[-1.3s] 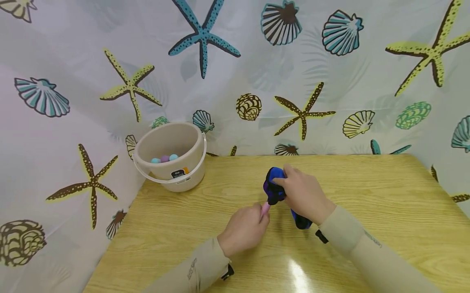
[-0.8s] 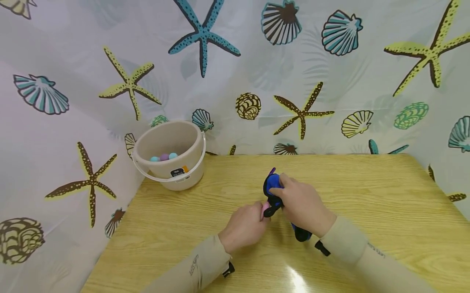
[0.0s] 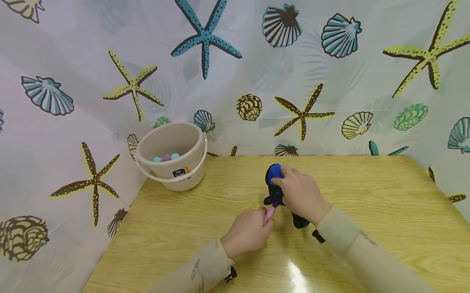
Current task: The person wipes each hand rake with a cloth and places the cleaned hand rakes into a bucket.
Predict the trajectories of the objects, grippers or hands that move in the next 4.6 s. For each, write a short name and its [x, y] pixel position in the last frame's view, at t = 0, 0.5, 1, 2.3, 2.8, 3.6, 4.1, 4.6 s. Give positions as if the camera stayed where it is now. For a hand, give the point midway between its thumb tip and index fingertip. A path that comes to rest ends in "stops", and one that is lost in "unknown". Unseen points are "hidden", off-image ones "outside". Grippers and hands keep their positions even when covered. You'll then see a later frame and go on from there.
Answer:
blue and black cloth: [279, 189] [283, 198] [289, 191] [293, 181] [281, 180] [294, 195] [284, 202] [295, 190]
right hand: [276, 186] [283, 197] [288, 188] [291, 178] [280, 179] [291, 191] [283, 198] [293, 185]

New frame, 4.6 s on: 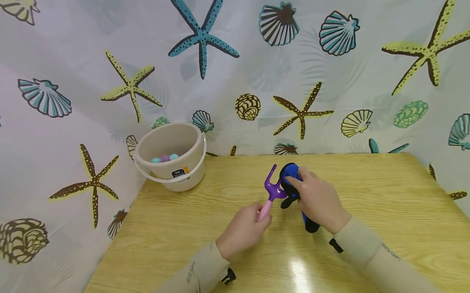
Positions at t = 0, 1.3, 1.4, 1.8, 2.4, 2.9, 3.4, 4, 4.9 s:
purple toy hand rake with pink handle: [270, 200] [264, 193] [266, 197] [271, 206] [268, 205] [273, 210] [274, 208] [271, 201] [268, 200]
blue and black cloth: [294, 189] [288, 186] [282, 192] [286, 185] [278, 196] [299, 188] [306, 191] [310, 191] [292, 185]
left hand: [270, 211] [268, 200] [270, 204] [274, 217] [271, 214] [274, 222] [274, 219] [273, 213] [271, 211]
right hand: [292, 185] [285, 181] [280, 185] [282, 182] [276, 190] [287, 176] [290, 177] [299, 177] [289, 179]

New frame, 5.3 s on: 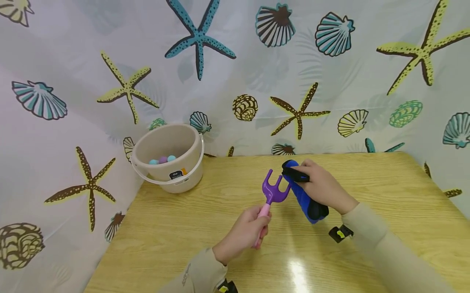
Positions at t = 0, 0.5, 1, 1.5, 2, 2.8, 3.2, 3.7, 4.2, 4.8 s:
purple toy hand rake with pink handle: [268, 203] [271, 207] [265, 199] [266, 204] [218, 175] [158, 141] [164, 149] hidden hidden hidden
blue and black cloth: [303, 192] [304, 190] [282, 201] [289, 182] [303, 200] [306, 208] [304, 208] [305, 209] stops
left hand: [272, 214] [273, 218] [270, 207] [268, 214] [220, 183] [163, 148] [167, 154] [178, 151] [175, 152] [179, 153]
right hand: [292, 174] [290, 175] [279, 192] [284, 177] [292, 185] [295, 191] [293, 193] stops

